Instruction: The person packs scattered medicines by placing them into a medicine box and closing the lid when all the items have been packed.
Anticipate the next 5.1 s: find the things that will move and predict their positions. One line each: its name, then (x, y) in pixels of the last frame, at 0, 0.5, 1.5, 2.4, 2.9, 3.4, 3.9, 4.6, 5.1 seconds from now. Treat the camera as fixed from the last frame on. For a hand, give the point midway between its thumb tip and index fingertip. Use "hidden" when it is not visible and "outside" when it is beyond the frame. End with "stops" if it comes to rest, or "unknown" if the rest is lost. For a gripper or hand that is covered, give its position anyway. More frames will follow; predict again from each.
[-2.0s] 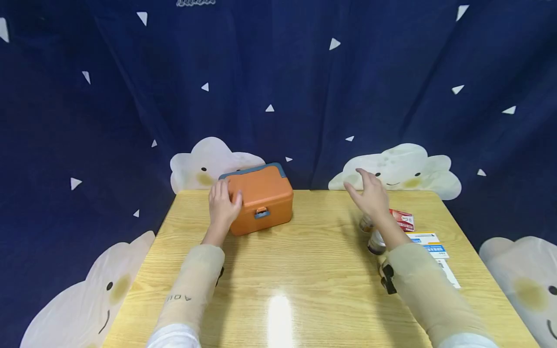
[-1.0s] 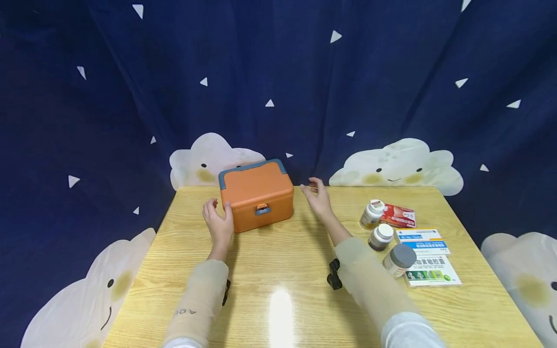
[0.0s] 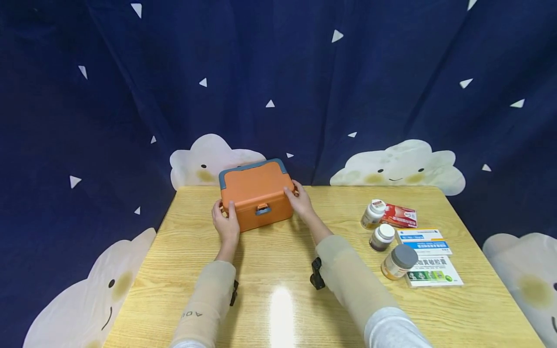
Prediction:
orange medicine box with hinged lid: (258, 196) (258, 197) (261, 201) (265, 205) (268, 209) (271, 210) (276, 213) (281, 217) (285, 220)
left hand: (230, 201) (230, 201) (233, 206) (237, 211) (239, 214) (242, 216) (246, 218) (250, 220) (253, 223)
right hand: (291, 183) (291, 185) (296, 190) (301, 197) (304, 200) (308, 204) (313, 208) (318, 214) (323, 219)

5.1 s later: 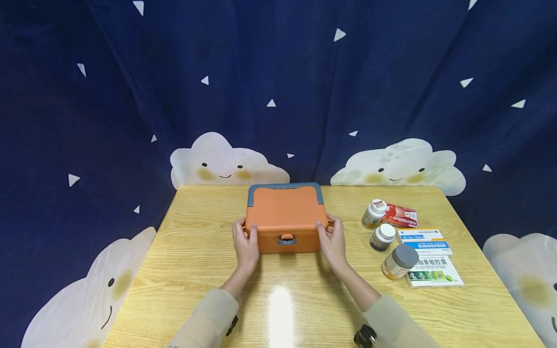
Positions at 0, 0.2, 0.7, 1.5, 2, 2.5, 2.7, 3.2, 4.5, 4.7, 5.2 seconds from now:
orange medicine box with hinged lid: (285, 219) (288, 221) (293, 224) (300, 230) (303, 234) stops
left hand: (254, 222) (256, 223) (260, 227) (267, 232) (269, 236) (271, 239) (271, 239) (270, 237) (275, 233) stops
right hand: (324, 218) (326, 220) (332, 225) (341, 232) (345, 237) (348, 241) (348, 241) (347, 239) (338, 235) stops

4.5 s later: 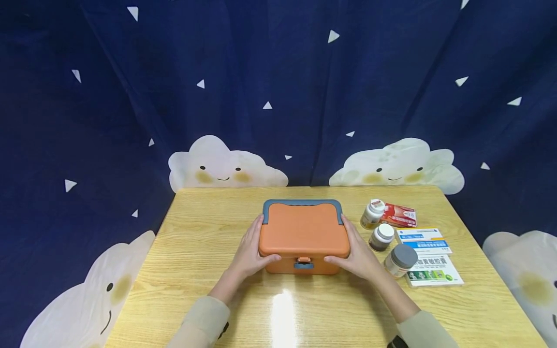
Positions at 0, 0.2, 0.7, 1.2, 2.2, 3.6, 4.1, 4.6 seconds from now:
left hand: (273, 234) (275, 234) (275, 234) (275, 231) (277, 212) (274, 187) (261, 183) (263, 180)
right hand: (336, 236) (336, 236) (335, 235) (336, 232) (336, 213) (347, 189) (350, 181) (345, 182)

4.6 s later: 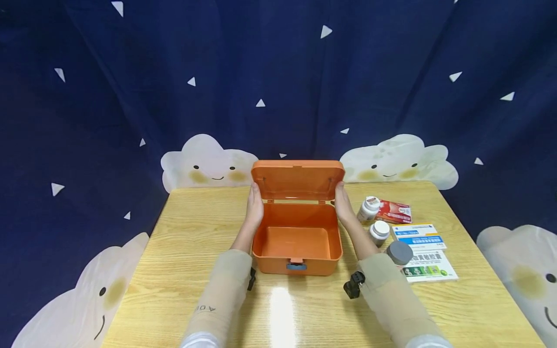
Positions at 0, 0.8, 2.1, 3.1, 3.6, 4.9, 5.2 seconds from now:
left hand: (258, 179) (261, 183) (264, 193) (267, 199) (267, 204) (260, 224) (260, 225)
right hand: (340, 180) (337, 184) (330, 195) (331, 200) stops

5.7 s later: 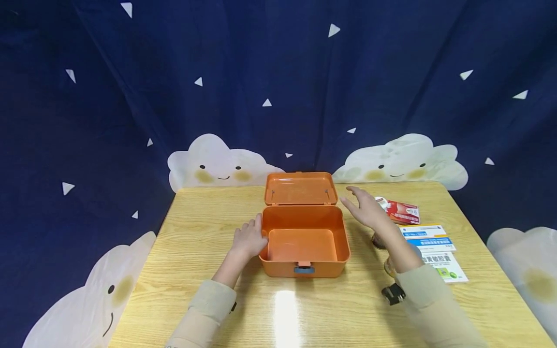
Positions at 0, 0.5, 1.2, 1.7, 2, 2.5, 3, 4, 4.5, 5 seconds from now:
right hand: (346, 193) (375, 205) (431, 225) (433, 260) (431, 268) (429, 271) stops

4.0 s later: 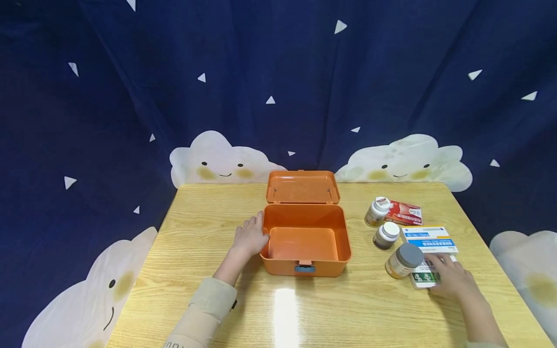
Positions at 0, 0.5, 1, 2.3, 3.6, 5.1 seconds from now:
white and green medicine carton: (437, 271) (437, 273) (437, 275) (442, 231) (373, 202) (303, 214)
right hand: (429, 271) (428, 273) (430, 275) (444, 232) (370, 203) (301, 215)

